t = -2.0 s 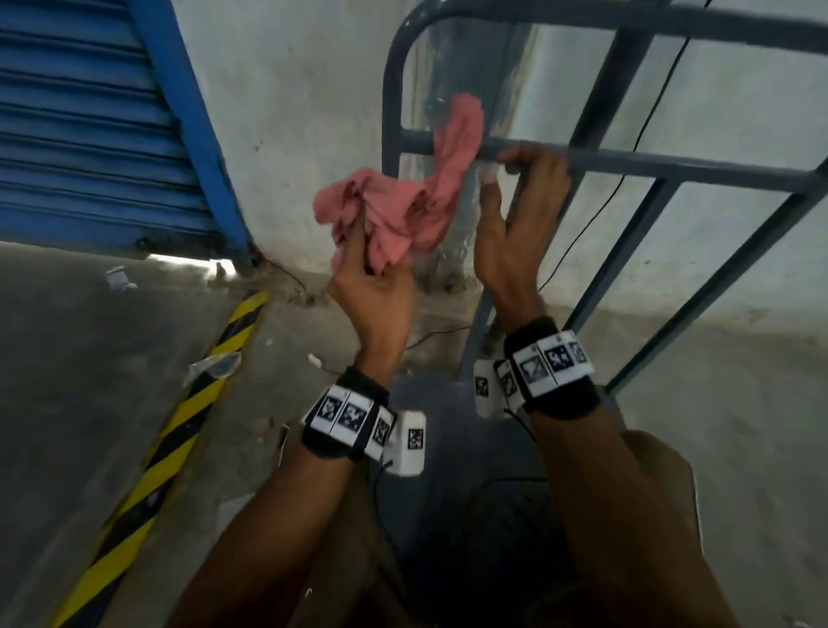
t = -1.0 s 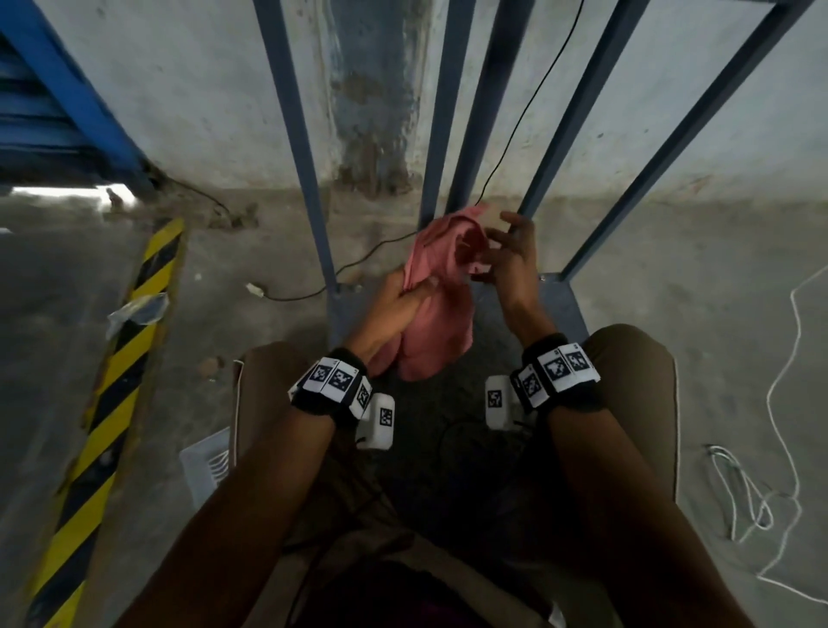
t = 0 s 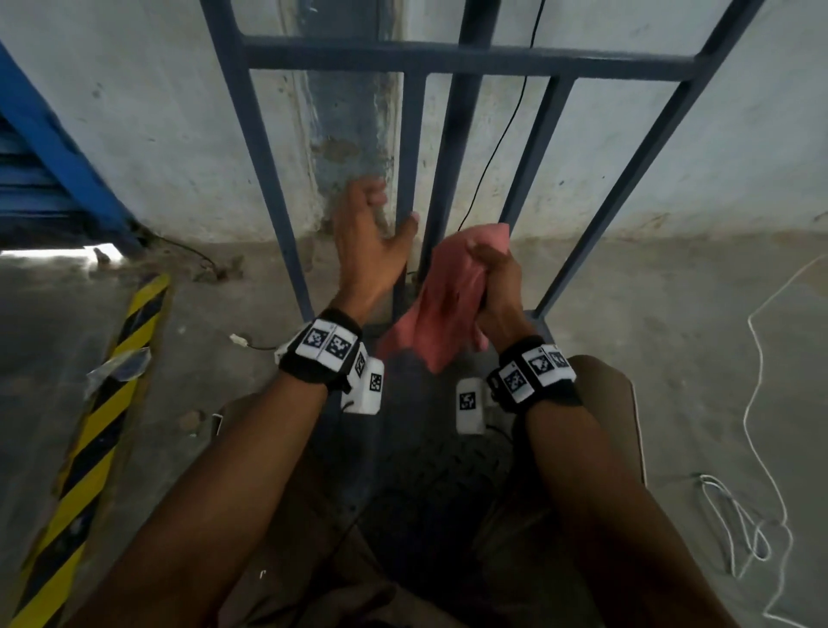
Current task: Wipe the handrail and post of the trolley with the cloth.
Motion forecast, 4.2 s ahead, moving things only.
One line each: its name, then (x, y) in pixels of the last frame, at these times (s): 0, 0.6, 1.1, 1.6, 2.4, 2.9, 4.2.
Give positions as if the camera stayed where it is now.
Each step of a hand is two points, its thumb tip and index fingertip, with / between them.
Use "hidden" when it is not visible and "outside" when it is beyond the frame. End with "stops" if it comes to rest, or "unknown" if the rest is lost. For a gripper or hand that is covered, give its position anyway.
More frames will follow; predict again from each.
pink cloth: (449, 298) (475, 131) (448, 106) (440, 55) (447, 142) (463, 22) (437, 216)
left hand: (412, 213)/(383, 192) (426, 146)/(429, 142) (423, 141)/(427, 136) (424, 137)/(427, 135) (422, 143)/(427, 135) (424, 142)/(425, 134) (423, 233)/(423, 228)
right hand: (465, 248)/(475, 248) (503, 103)/(493, 94) (459, 73)/(462, 74) (452, 69)/(447, 65) (436, 156)/(449, 135) (448, 61)/(456, 69) (423, 224)/(428, 212)

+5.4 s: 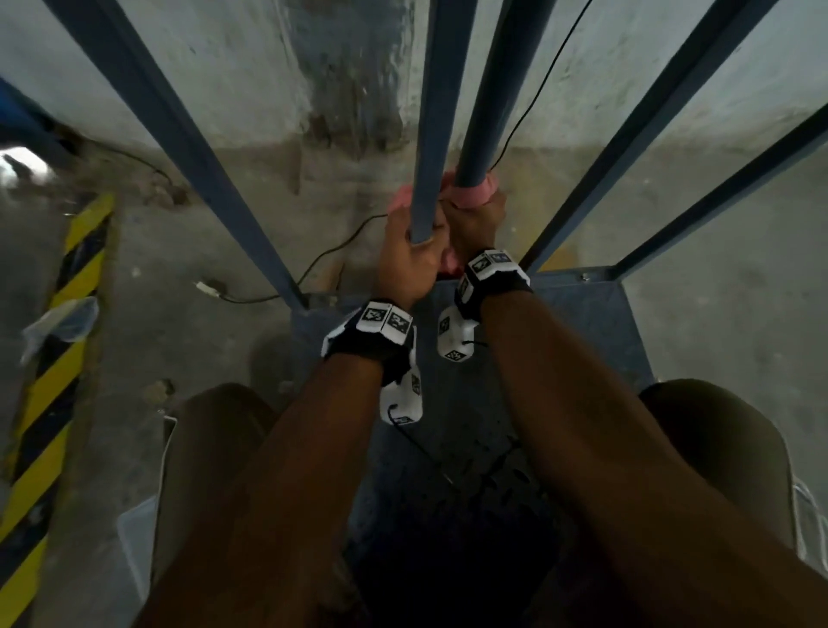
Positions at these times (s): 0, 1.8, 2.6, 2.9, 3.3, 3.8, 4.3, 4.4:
pink cloth: (466, 197) outside hidden hidden outside outside outside hidden
left hand: (445, 214)/(410, 202) (505, 58)/outside unknown
right hand: (436, 202)/(456, 193) outside unknown

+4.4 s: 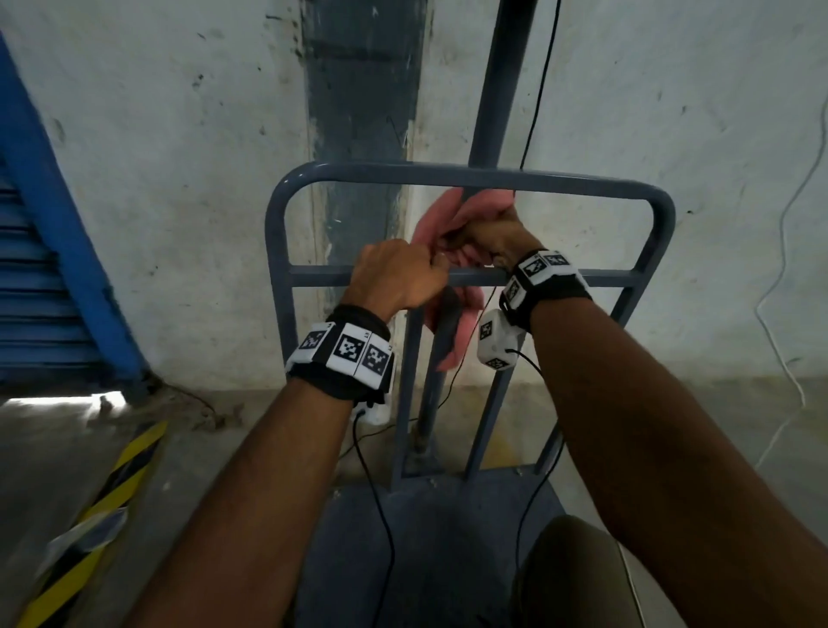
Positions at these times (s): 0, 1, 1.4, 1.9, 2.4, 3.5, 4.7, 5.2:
pink cloth: (450, 220) (443, 239) (484, 234) (520, 202) (508, 43) (475, 123) (476, 93) (482, 76)
left hand: (444, 248)/(422, 275) (446, 246)/(423, 281) (460, 155)/(452, 142) (459, 144)/(426, 172) (459, 149)/(428, 183) (467, 145)/(439, 189) (455, 150)/(437, 179) (443, 161)/(429, 187)
right hand: (451, 248)/(454, 247) (453, 212)/(466, 218) (512, 200)/(505, 193) (571, 206)/(560, 204) outside (463, 155)/(474, 147) (498, 79)/(478, 58) (473, 77)/(466, 57)

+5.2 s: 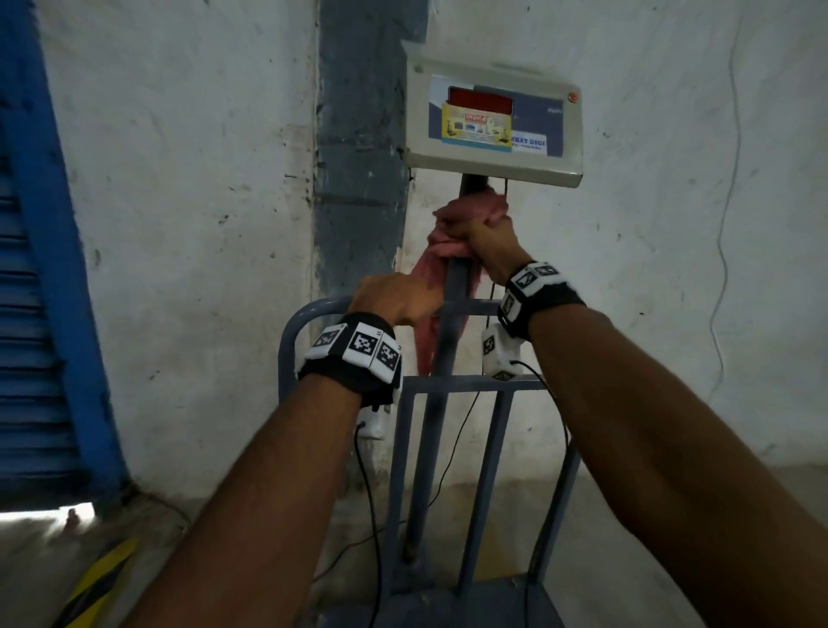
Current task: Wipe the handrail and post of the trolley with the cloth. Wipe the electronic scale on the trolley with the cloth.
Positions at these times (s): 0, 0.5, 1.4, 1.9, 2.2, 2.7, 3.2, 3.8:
pink cloth: (453, 233) (463, 265) (465, 278) (464, 288) (467, 274) (494, 233) (680, 35) outside
left hand: (426, 295)/(415, 315) (446, 285)/(418, 321) (441, 285)/(416, 308) (439, 281)/(408, 314) (437, 281)/(411, 318) (437, 290)/(423, 290) (760, 5)/(597, 70) outside/(686, 43)
right hand: (446, 234)/(440, 221) (445, 276)/(452, 272) (447, 263)/(450, 264) (452, 281)/(451, 270) (458, 285)/(458, 280) (469, 239)/(481, 249) outside/(638, 40) outside/(777, 44)

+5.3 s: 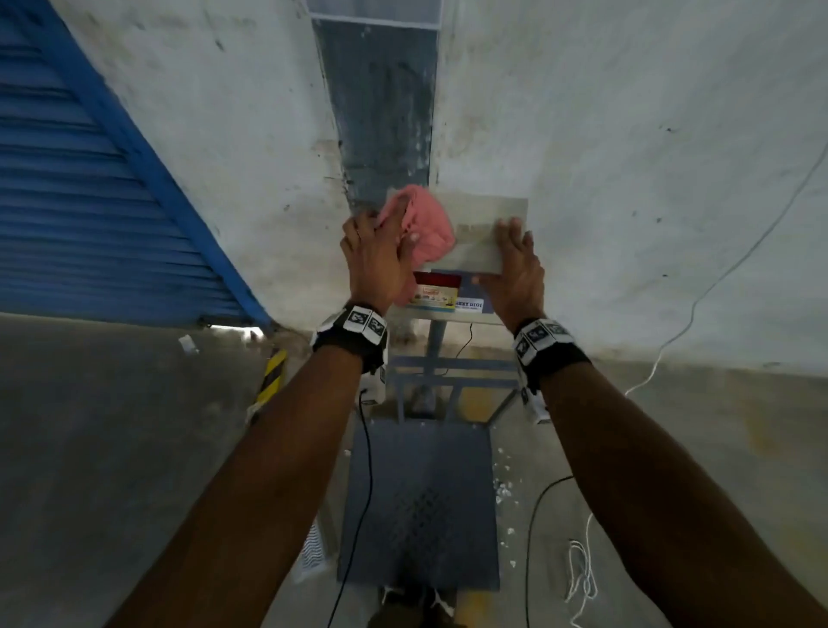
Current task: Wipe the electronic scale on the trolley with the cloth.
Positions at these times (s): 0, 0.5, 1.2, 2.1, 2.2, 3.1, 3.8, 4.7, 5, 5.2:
pink cloth: (420, 230) (469, 217) (461, 228) (442, 214) (468, 219) (496, 240) (405, 220) (451, 214) (431, 213) (449, 212)
left hand: (414, 234)/(402, 195) (482, 249)/(466, 207) (464, 238)/(455, 200) (460, 229)/(441, 198) (479, 239)/(462, 201) (501, 223)/(522, 194) (415, 231)/(396, 223) (424, 235)/(400, 197) (422, 233)/(412, 189) (428, 237)/(411, 203)
right hand: (478, 282)/(505, 225) (476, 262)/(502, 223) (479, 277)/(504, 224) (483, 278)/(507, 221) (482, 278)/(506, 223) (476, 253)/(530, 195) (395, 204)/(407, 194) (442, 194)/(449, 189) (403, 171)/(419, 183) (431, 181)/(439, 193)

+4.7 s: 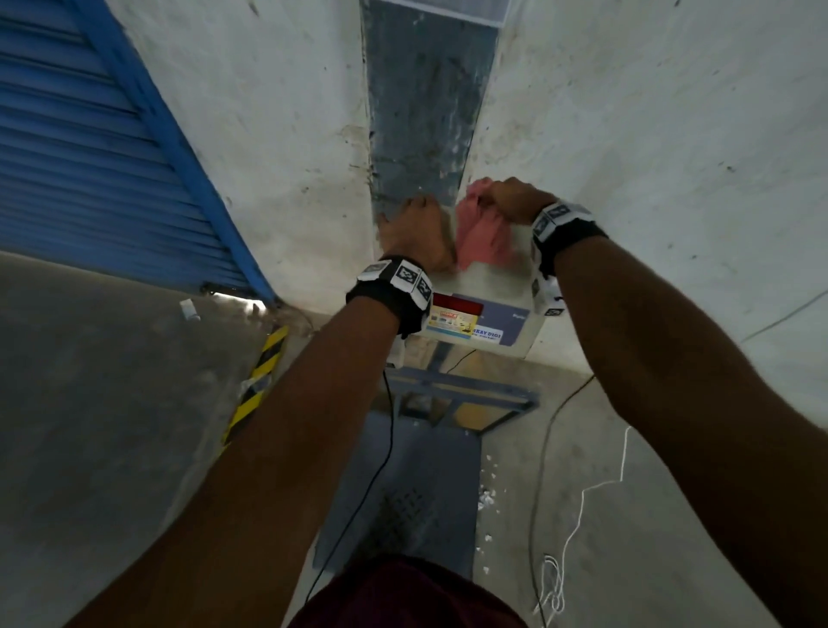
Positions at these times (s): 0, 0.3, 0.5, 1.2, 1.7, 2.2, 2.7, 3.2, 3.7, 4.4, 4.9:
pink cloth: (481, 230) (460, 229) (479, 231) (539, 241) (508, 258) (428, 278) (508, 316) (507, 302) (528, 376) (549, 443) (552, 408)
left hand: (451, 255)/(430, 209) (449, 252)/(445, 202) (455, 258)/(441, 216) (445, 268)/(471, 204) (489, 302)/(485, 207) (420, 311)/(394, 275) (517, 369)/(515, 337) (530, 353)/(516, 327) (553, 372)/(546, 358) (539, 414)/(553, 422) (542, 392)/(550, 395)
right hand: (475, 208)/(482, 202) (438, 181)/(452, 194) (466, 196)/(472, 208) (561, 219)/(555, 227) (491, 292)/(499, 255) (537, 327)/(539, 272) (548, 323)/(547, 293) (547, 347)/(556, 319) (534, 428)/(561, 377) (577, 415)/(553, 428) (580, 434)/(514, 429)

